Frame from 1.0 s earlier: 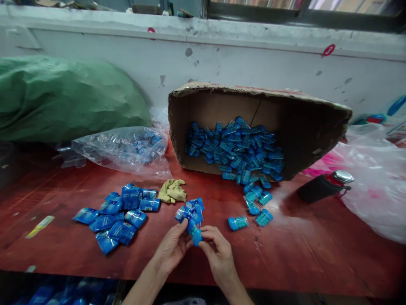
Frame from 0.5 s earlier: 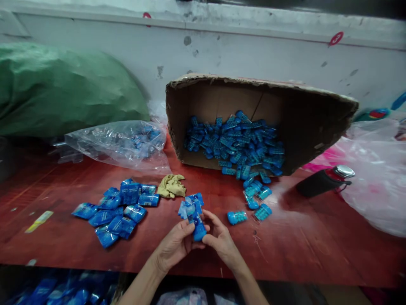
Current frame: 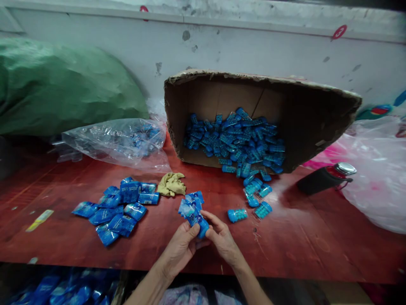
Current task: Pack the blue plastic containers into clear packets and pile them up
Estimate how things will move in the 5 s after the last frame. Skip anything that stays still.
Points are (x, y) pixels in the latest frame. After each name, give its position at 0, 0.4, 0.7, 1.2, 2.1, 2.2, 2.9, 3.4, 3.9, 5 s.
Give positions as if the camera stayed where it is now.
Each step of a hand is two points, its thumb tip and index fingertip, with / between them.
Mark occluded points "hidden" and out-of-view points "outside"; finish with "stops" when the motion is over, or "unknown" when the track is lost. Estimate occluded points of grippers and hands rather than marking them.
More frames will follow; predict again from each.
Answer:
blue plastic container: (201, 226) (198, 222) (198, 224) (199, 229) (154, 200) (160, 204) (153, 205) (143, 210) (131, 216) (131, 216)
blue printed plastic packet: (195, 220) (192, 216) (192, 218) (196, 224) (154, 200) (160, 204) (153, 205) (143, 210) (131, 216) (131, 216)
pile of filled blue packets: (116, 210) (116, 210) (116, 210) (116, 210) (116, 210) (116, 210) (113, 210) (101, 213) (98, 218) (98, 218)
left hand: (201, 224)/(205, 222) (197, 218)/(202, 214) (199, 219)/(202, 216) (196, 221)/(202, 217) (140, 210)/(151, 206) (147, 210)/(153, 206) (155, 213)/(163, 205) (146, 207)/(144, 198) (175, 189)/(174, 181) (187, 216)/(187, 221)
right hand: (204, 230)/(200, 212) (203, 227)/(202, 211) (203, 226)/(202, 217) (201, 240)/(204, 211) (199, 215)/(196, 208) (191, 206)/(190, 197) (192, 209)/(188, 200) (197, 210)/(195, 199) (181, 189)/(178, 188) (194, 213)/(190, 216)

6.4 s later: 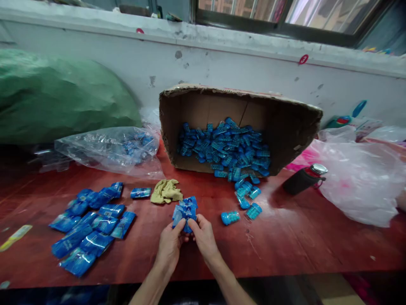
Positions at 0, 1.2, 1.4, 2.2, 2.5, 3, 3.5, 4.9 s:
blue plastic container: (230, 217) (226, 206) (221, 208) (201, 224) (198, 226) (195, 232) (193, 237) (192, 231)
blue printed plastic packet: (185, 220) (186, 222) (185, 223) (181, 223) (181, 223) (186, 223) (189, 228) (188, 228)
left hand: (187, 221)/(187, 222) (181, 224)/(181, 231) (180, 224)/(180, 231) (176, 222)/(179, 227) (177, 221)/(178, 225) (183, 221)/(186, 224) (190, 229)/(196, 223) (191, 229)/(195, 228)
right hand: (189, 220)/(191, 226) (227, 206)/(224, 200) (225, 206)/(223, 200) (206, 226)/(210, 216) (202, 233)/(207, 221) (196, 242)/(196, 231) (194, 252)/(195, 214) (196, 237)/(194, 221)

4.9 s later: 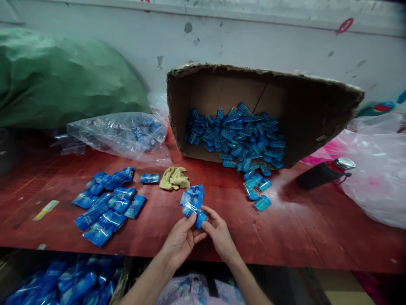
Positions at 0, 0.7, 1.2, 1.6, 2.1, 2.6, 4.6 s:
blue plastic container: (198, 218) (199, 217) (199, 218) (193, 211) (149, 191) stops
blue printed plastic packet: (194, 214) (195, 213) (196, 216) (190, 207) (149, 191) stops
blue printed plastic packet: hidden hidden hidden hidden hidden (189, 201) (194, 165)
left hand: (197, 215)/(201, 214) (199, 213)/(204, 213) (200, 216)/(203, 216) (191, 209)/(194, 209) (170, 188)/(168, 185) (184, 207)/(182, 204) (192, 158)/(191, 161)
right hand: (202, 223)/(201, 208) (204, 222)/(204, 211) (205, 222)/(203, 209) (208, 218)/(203, 207) (182, 182)/(184, 180) (197, 203)/(195, 206) (213, 159)/(210, 164)

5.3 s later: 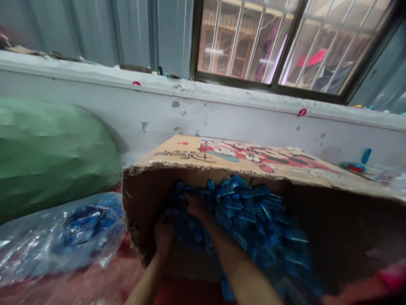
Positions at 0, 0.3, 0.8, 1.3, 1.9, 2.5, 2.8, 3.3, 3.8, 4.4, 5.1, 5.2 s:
blue printed plastic packet: (173, 252) (174, 231) (203, 277) outside hidden hidden hidden hidden hidden hidden hidden hidden
left hand: (172, 213)/(173, 212) (178, 226)/(178, 224) (208, 287)/(207, 278) outside unknown
right hand: (183, 203)/(182, 194) (189, 215)/(186, 204) (214, 258)/(205, 242) outside/(227, 288) unknown

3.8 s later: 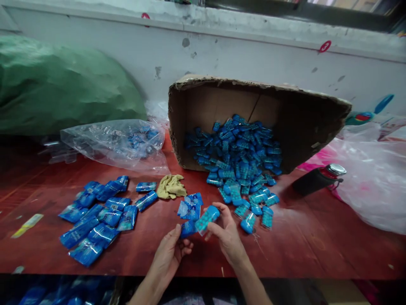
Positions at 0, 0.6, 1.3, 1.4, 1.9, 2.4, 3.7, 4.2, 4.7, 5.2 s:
blue plastic container: (207, 219) (208, 224) (196, 235) (197, 233) (195, 232) (197, 231) (201, 236) (198, 228) (201, 225) (206, 219)
blue printed plastic packet: (188, 229) (187, 228) (184, 227) (185, 226) (188, 228) (192, 228) (198, 228) (194, 224) (196, 221) (202, 215)
left hand: (183, 225)/(186, 231) (182, 227)/(184, 231) (187, 221)/(187, 218) (187, 221)/(188, 219) (186, 223)/(190, 219) (191, 225)/(192, 221) (196, 230)/(201, 228) (197, 222)/(201, 225) (179, 192)/(176, 181) (190, 211)/(194, 214)
right hand: (209, 223)/(214, 206) (207, 232)/(217, 217) (201, 240)/(202, 221) (202, 239)/(204, 220) (201, 238)/(199, 223) (202, 238)/(201, 225) (202, 252)/(201, 215) (204, 238)/(202, 222) (212, 228)/(212, 219) (212, 227)/(213, 219)

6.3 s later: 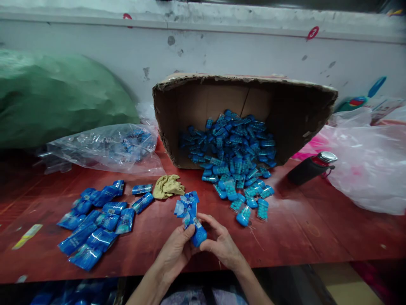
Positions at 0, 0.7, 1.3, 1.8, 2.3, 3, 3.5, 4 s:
blue plastic container: (198, 234) (187, 233) hidden hidden hidden hidden hidden hidden
blue printed plastic packet: (195, 229) (184, 229) hidden hidden hidden hidden hidden hidden
blue printed plastic packet: hidden hidden hidden (185, 209) (181, 214) (185, 212) (187, 221) (188, 223)
blue plastic container: hidden hidden hidden hidden hidden hidden (220, 191) (215, 202)
left hand: (195, 224)/(199, 222) (180, 223)/(185, 222) (164, 194)/(159, 184) (172, 209)/(169, 200) (187, 216)/(185, 215) unknown
right hand: (198, 247)/(197, 215) (200, 237)/(197, 218) (171, 188)/(171, 185) (194, 211)/(191, 211) (193, 215)/(188, 213) (193, 211)/(193, 219) (203, 209)/(205, 206) (215, 206)/(217, 192)

